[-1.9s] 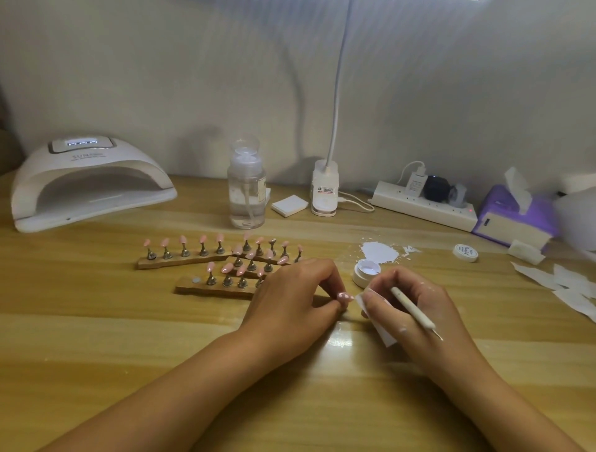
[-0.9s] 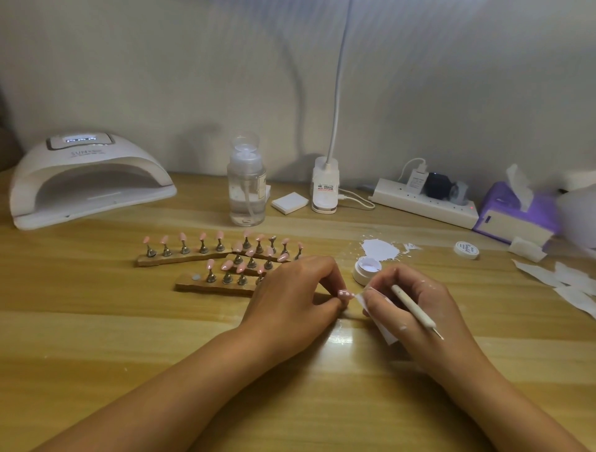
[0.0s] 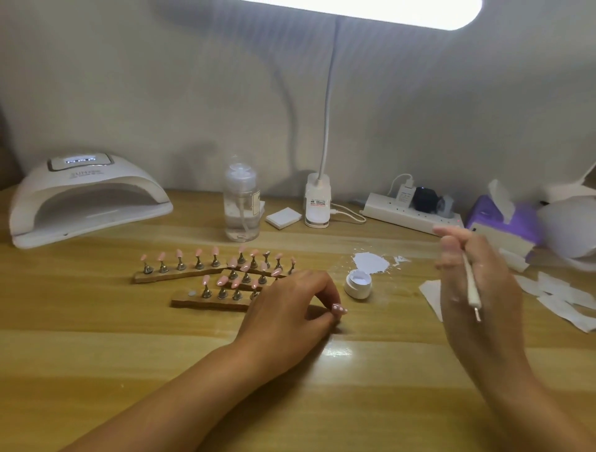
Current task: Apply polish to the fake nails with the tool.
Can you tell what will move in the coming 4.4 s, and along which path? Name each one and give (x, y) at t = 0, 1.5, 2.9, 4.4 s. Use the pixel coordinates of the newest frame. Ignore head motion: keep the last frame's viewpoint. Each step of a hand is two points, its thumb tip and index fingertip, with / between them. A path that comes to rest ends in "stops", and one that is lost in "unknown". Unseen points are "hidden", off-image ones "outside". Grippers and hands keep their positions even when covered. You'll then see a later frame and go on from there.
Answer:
white dotting tool: (470, 280) (415, 311) (432, 307) (412, 309)
right hand: (447, 241)/(432, 237) (359, 290)/(381, 310) (370, 284)/(389, 299) (354, 297)/(374, 316)

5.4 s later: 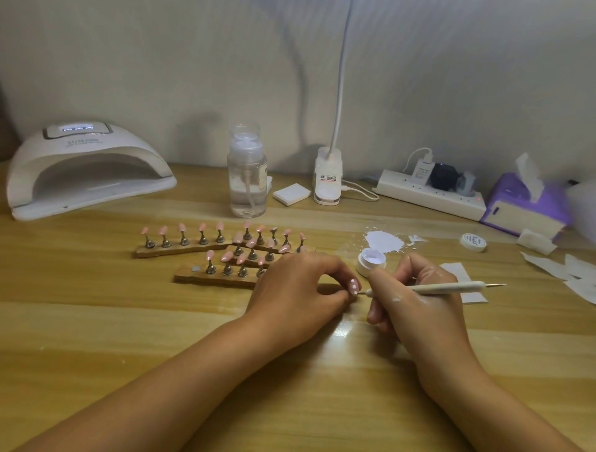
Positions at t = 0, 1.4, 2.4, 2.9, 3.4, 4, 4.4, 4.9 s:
white dotting tool: (432, 289) (468, 291) (457, 289) (481, 288) (482, 266) (434, 319) (428, 326) (423, 327)
small white paper wipe: (462, 281) (462, 281) (462, 281) (455, 274) (440, 247) (387, 295) (384, 296) (380, 301)
pink fake nail on metal stand: (354, 288) (354, 290) (318, 251) (361, 293) (353, 293) (352, 293) (353, 297) (354, 298)
left hand: (350, 290)/(358, 291) (348, 293)/(357, 288) (316, 263)/(323, 259) (369, 297)/(363, 296) (361, 297)/(356, 293) (359, 299)/(358, 299) stops
right hand: (370, 281)/(387, 297) (405, 264)/(424, 283) (402, 239)/(411, 273) (443, 270)/(462, 268) (454, 256)/(448, 248) (391, 302)/(383, 301) (373, 304)/(375, 297) (370, 306)/(372, 307)

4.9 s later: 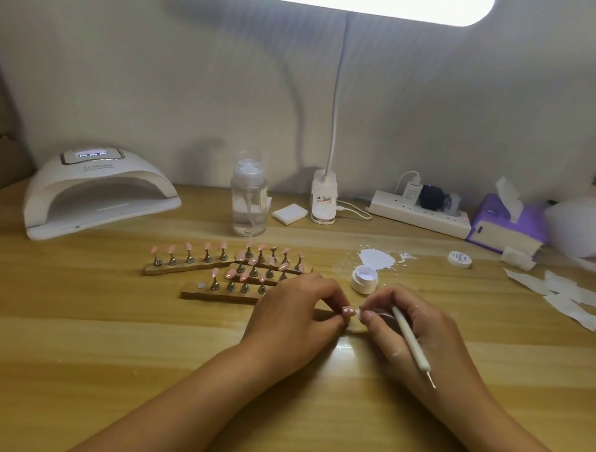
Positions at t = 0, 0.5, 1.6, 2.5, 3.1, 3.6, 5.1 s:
white dotting tool: (411, 339) (403, 345) (405, 341) (466, 308) (398, 245) (423, 241) (417, 308)
small white paper wipe: (372, 315) (376, 314) (380, 312) (429, 293) stops
left hand: (351, 316)/(348, 312) (348, 315)/(351, 312) (355, 315)/(354, 313) (351, 311)/(358, 297) (351, 311)/(354, 301) (344, 307)/(348, 308) (344, 310)/(350, 310)
right hand: (363, 320)/(365, 320) (357, 317)/(360, 318) (363, 315)/(366, 315) (428, 271)/(432, 254) (372, 243)/(383, 268) (395, 232)/(401, 251) (359, 298)/(383, 315)

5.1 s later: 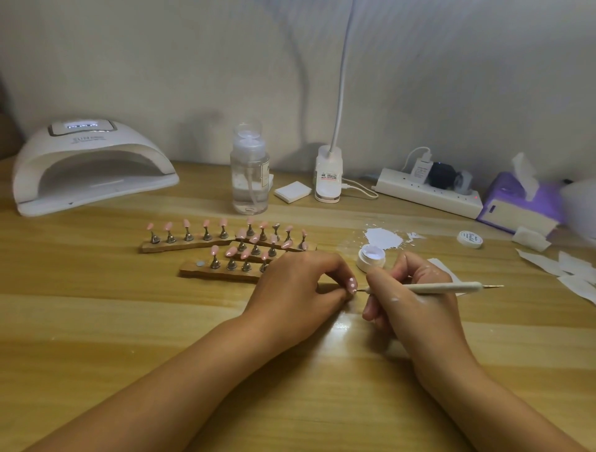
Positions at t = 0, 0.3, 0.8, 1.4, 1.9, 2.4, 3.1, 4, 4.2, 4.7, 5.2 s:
white dotting tool: (429, 288) (428, 288) (428, 287) (428, 287) (429, 287) (439, 288) (457, 292) (450, 291) (452, 291) (447, 286) (447, 276)
pink fake nail on metal stand: (351, 286) (351, 286) (352, 287) (352, 287) (351, 287) (352, 288) (197, 210) hidden hidden hidden (200, 254)
pink fake nail on metal stand: (215, 258) (215, 258) (215, 258) (215, 258) (215, 258) (215, 258) (215, 258) (215, 258) (214, 256) (216, 243) (370, 304)
left hand: (350, 290)/(357, 290) (350, 289)/(355, 290) (348, 289)/(357, 289) (349, 289)/(356, 289) (349, 289)/(356, 289) (350, 290)/(357, 290) (210, 222)/(209, 215) (226, 267)/(226, 241) (227, 265)/(221, 248) (223, 242)/(221, 238) (376, 300)/(374, 283)
right hand: (366, 277)/(392, 295) (362, 278)/(390, 296) (362, 279)/(390, 296) (366, 281)/(386, 295) (366, 281)/(386, 297) (374, 271)/(400, 288) (396, 267)/(415, 286) (391, 265)/(414, 289) (390, 264)/(412, 289) (398, 242)/(401, 259) (404, 249)/(411, 257)

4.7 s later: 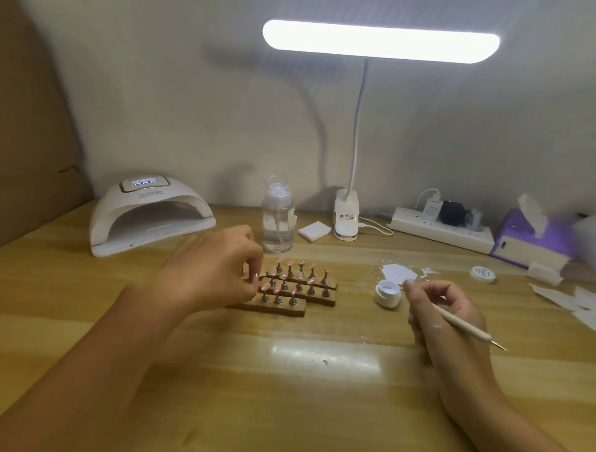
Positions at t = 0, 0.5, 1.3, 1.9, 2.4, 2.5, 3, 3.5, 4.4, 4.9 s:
white dotting tool: (454, 320) (457, 310) (451, 305) (451, 314) (446, 313) (446, 313) (446, 314) (446, 314) (428, 288) (436, 287)
pink fake nail on metal stand: (254, 281) (387, 336) (384, 315) stops
left hand: (259, 280)/(258, 276) (393, 332)/(391, 316) (385, 318)/(383, 314) (380, 323)/(384, 320) (379, 322)/(383, 319) (379, 322)/(383, 319) (380, 322)/(384, 320) (379, 321)/(384, 321) (384, 319)/(386, 316) (385, 319)/(383, 316)
right hand: (409, 279)/(412, 295) (417, 285)/(422, 292) (405, 273)/(412, 283) (398, 297)/(421, 316) (395, 298)/(414, 314) (395, 299)/(414, 316) (396, 298)/(413, 316) (397, 301)/(411, 316) (403, 276)/(396, 289) (415, 271)/(407, 281)

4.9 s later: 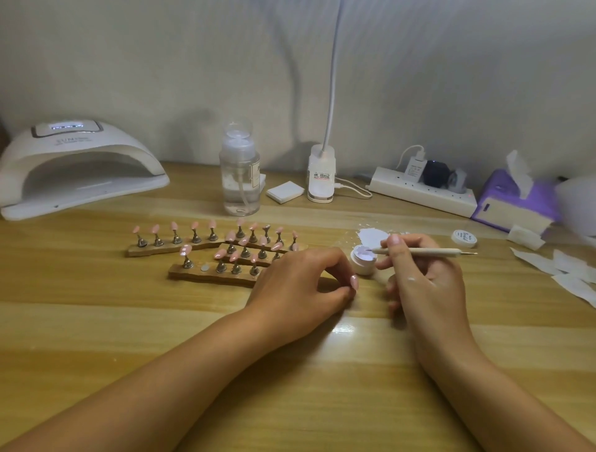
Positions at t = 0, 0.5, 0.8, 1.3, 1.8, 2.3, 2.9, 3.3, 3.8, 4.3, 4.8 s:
white dotting tool: (418, 251) (427, 278) (429, 280) (426, 279) (426, 279) (427, 279) (432, 280) (430, 281) stops
right hand: (395, 234)/(385, 245) (371, 262)/(396, 280) (371, 262)/(396, 283) (367, 259)/(389, 279) (368, 260)/(390, 281) (374, 264)/(392, 282) (380, 271)/(394, 288) (376, 272)/(394, 289) (370, 265)/(393, 287) (373, 265)/(398, 282) (373, 267)/(389, 283)

